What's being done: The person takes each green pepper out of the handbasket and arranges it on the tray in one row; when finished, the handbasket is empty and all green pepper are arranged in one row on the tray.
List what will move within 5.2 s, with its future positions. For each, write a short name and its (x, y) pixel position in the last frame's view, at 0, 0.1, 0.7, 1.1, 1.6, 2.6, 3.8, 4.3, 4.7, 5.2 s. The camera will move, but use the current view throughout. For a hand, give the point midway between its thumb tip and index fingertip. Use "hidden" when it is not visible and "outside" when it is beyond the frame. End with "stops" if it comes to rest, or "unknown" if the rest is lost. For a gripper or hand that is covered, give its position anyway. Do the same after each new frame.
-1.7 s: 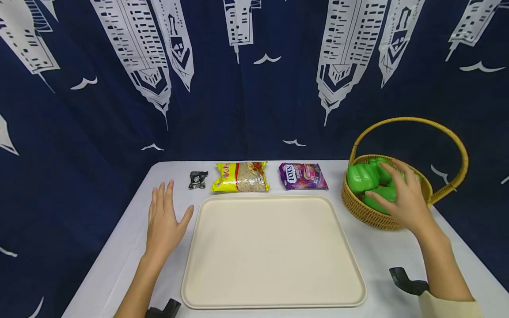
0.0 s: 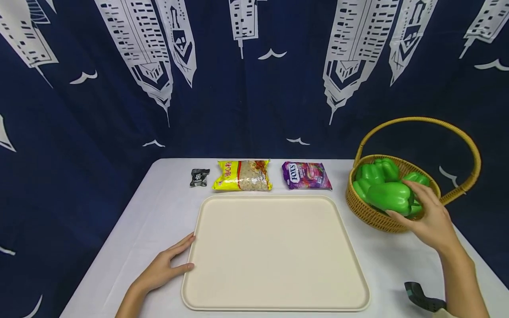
green bell pepper: (390, 198) (382, 196) (342, 196) (327, 199) (285, 199) (216, 205) (202, 209) stops
right hand: (401, 196) (394, 196) (346, 192) (327, 197) (284, 197) (216, 203) (201, 207) (208, 201) (270, 184) (371, 178)

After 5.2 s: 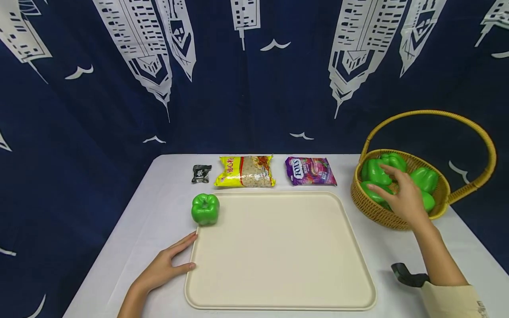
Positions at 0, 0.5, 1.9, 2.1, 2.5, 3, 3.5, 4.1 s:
green bell pepper: (374, 193) (377, 193) (382, 182) (379, 182) (376, 179) (363, 178) (352, 180) (318, 181)
right hand: (379, 175) (388, 188) (397, 181) (396, 179) (390, 178) (372, 176) (359, 181) (325, 181)

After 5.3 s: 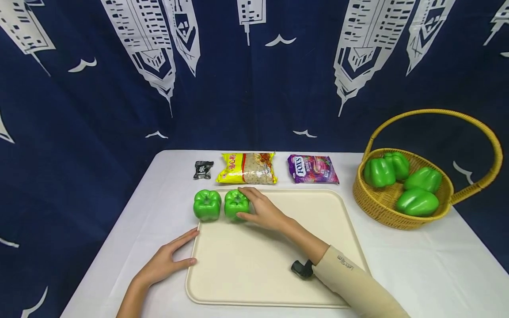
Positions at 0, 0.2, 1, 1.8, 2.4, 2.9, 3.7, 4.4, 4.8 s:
green bell pepper: (418, 202) (418, 202) (418, 202) (418, 202) (418, 202) (418, 201) (412, 200) (409, 197) (408, 188)
right hand: (243, 201) (241, 200) (245, 198) (355, 187) (422, 189) (423, 194) (415, 192) (417, 193) (418, 186)

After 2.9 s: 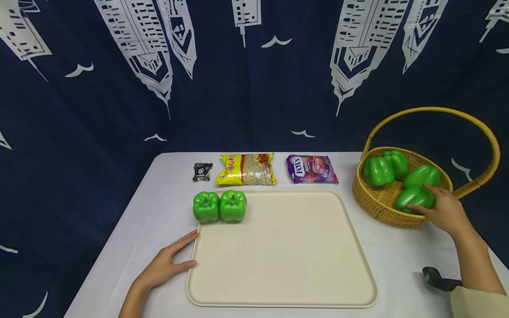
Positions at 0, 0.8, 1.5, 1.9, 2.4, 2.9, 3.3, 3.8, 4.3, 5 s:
green bell pepper: (414, 200) (409, 199) (406, 196) (405, 187) (388, 182) (368, 181) (324, 186) (285, 195) (267, 203) (258, 205)
right hand: (422, 192) (413, 190) (416, 191) (417, 184) (397, 180) (365, 180) (324, 185) (286, 197) (269, 203) (259, 204)

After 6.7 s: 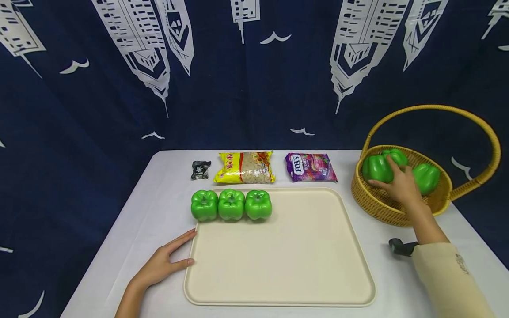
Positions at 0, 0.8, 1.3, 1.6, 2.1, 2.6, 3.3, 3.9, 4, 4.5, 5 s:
green bell pepper: (378, 169) (387, 169) (380, 171) (368, 174) (336, 184) (309, 193) (285, 203) stops
right hand: (385, 167) (391, 169) (395, 175) (376, 173) (338, 179) (309, 191) (287, 202) (287, 200) (291, 198) (354, 183) (402, 175)

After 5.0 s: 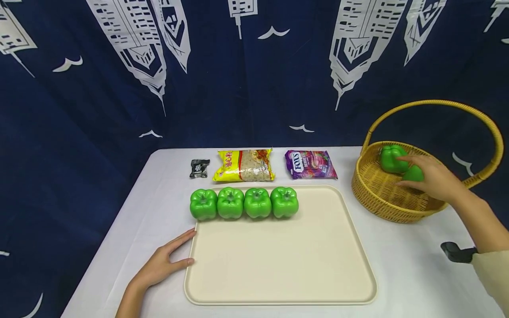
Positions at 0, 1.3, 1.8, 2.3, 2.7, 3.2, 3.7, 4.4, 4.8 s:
green bell pepper: (415, 176) (417, 179) (416, 178) (413, 177) (409, 178) (400, 178) (392, 174) (333, 196) (315, 202)
green bell pepper: (394, 159) (394, 159) (394, 159) (388, 159) (379, 168) stops
right hand: (403, 172) (419, 184) (419, 182) (415, 180) (412, 174) (412, 179) (401, 174) (340, 197) (323, 200)

